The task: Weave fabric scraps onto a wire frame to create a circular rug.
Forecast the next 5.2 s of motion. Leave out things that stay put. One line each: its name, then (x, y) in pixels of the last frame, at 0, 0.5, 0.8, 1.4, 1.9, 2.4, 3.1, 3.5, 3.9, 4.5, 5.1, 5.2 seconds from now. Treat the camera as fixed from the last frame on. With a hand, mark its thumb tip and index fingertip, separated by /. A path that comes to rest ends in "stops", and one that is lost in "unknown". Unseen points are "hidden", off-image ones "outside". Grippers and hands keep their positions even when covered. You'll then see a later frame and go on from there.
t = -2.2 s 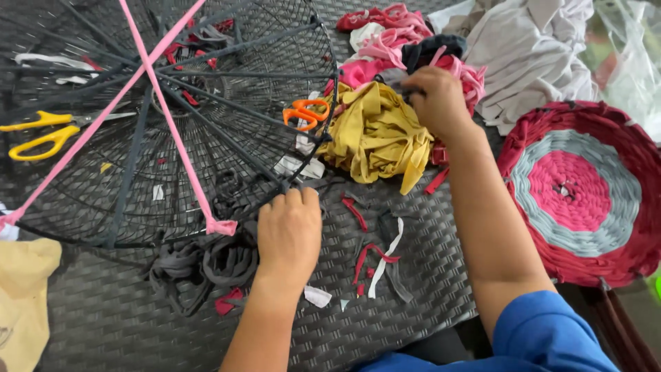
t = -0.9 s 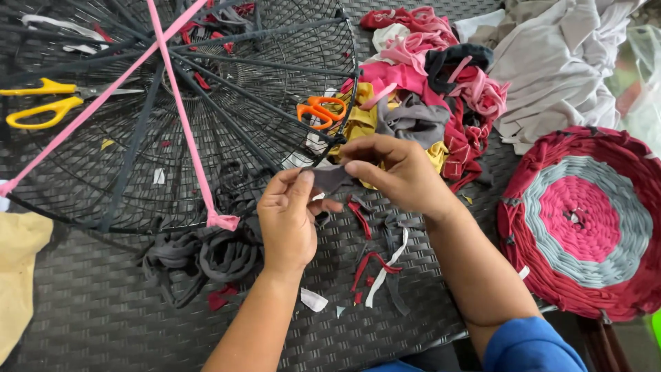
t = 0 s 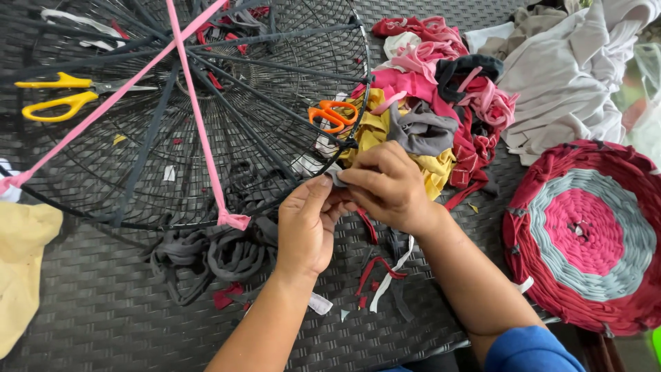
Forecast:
gray fabric strip: (337, 178) (339, 181) (341, 191) (347, 190) (346, 187) (341, 186) (342, 186) (337, 186) (341, 188) (356, 169) (378, 158) (388, 161)
left hand: (326, 179)/(335, 177) (342, 188)/(342, 180) (337, 189)/(339, 181) (343, 190)/(348, 189) (347, 189)/(342, 175) (330, 181)/(337, 178) (341, 188)/(338, 184) (337, 186)/(342, 184) (316, 185)/(329, 187) (219, 172)/(230, 165) (248, 172)/(246, 168) (305, 179)/(306, 161)
right hand: (343, 181)/(339, 175) (347, 182)/(339, 173) (351, 190)/(349, 193) (354, 181)/(353, 182) (353, 193)/(354, 191) (336, 182)/(332, 184) (349, 179)/(348, 178) (344, 185)/(345, 181) (355, 189)/(358, 186) (426, 116)/(439, 122) (489, 98)/(501, 94) (444, 114)/(457, 100)

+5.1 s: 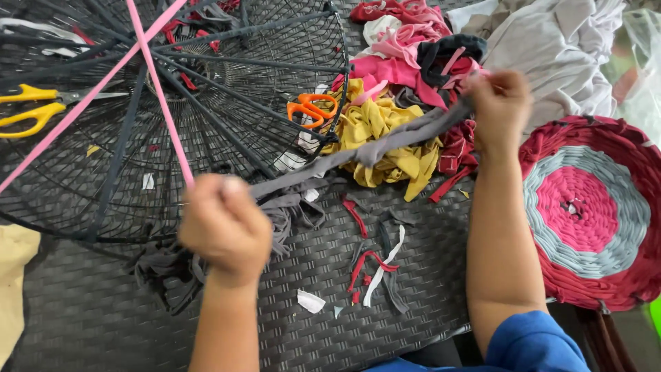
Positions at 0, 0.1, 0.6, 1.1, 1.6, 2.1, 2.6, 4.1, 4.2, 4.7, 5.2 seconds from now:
gray fabric strip: (364, 153) (374, 155) (358, 165) (410, 156) (389, 173) (451, 135) (391, 168) (336, 187) (336, 185) (337, 193) (331, 198)
left hand: (225, 180)/(221, 176) (286, 182)/(286, 163) (329, 210)/(330, 204) (300, 236)/(298, 241) (384, 233)/(379, 227) (341, 215)/(339, 205) (355, 210)/(350, 209) (327, 191)/(331, 183) (330, 192)/(332, 182) (327, 193)/(329, 189) (334, 215)/(333, 211)
right hand: (477, 81)/(489, 76) (430, 101)/(443, 85) (390, 138)/(387, 133) (576, 62)/(575, 56) (416, 132)/(418, 115) (523, 77)/(544, 59) (401, 167)/(400, 159) (335, 193)/(334, 182) (335, 185)/(337, 177) (341, 189)/(334, 183) (348, 212)/(333, 215)

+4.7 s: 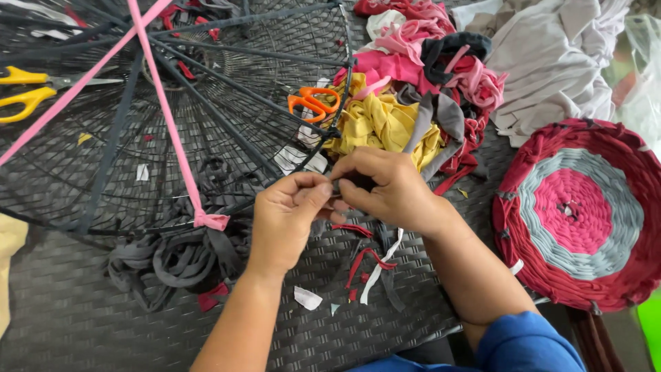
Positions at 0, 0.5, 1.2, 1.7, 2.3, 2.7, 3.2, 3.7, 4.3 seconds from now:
gray fabric strip: (337, 188) (331, 193) (338, 190) (331, 182) (329, 194) (326, 191) (325, 184) (325, 185) (318, 183)
left hand: (327, 188)/(329, 184) (333, 210)/(332, 206) (329, 189)/(333, 181) (325, 184)/(333, 180) (324, 191)/(330, 191) (304, 177)/(310, 175) (326, 183)/(322, 172) (316, 180)/(323, 179) (318, 182)/(322, 177)
right hand: (342, 184)/(335, 178) (348, 207)/(334, 210) (348, 192)/(344, 183) (335, 179)/(330, 171) (340, 189)/(331, 191) (346, 207)/(341, 201) (334, 183)/(336, 183) (328, 188)/(323, 183) (321, 186)/(326, 186)

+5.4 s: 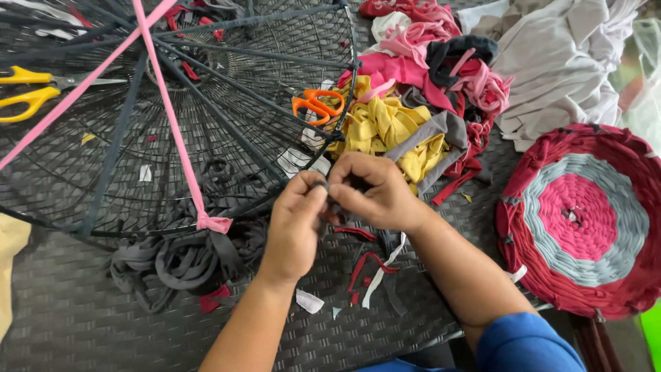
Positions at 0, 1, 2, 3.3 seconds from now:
gray fabric strip: (325, 190) (350, 175) (339, 156) (353, 165)
left hand: (323, 187)/(328, 189) (269, 179)/(273, 168) (225, 175)/(232, 165) (279, 177)/(278, 168)
right hand: (328, 195)/(334, 194) (398, 111)/(389, 98) (443, 90)/(437, 73) (418, 100)/(410, 82)

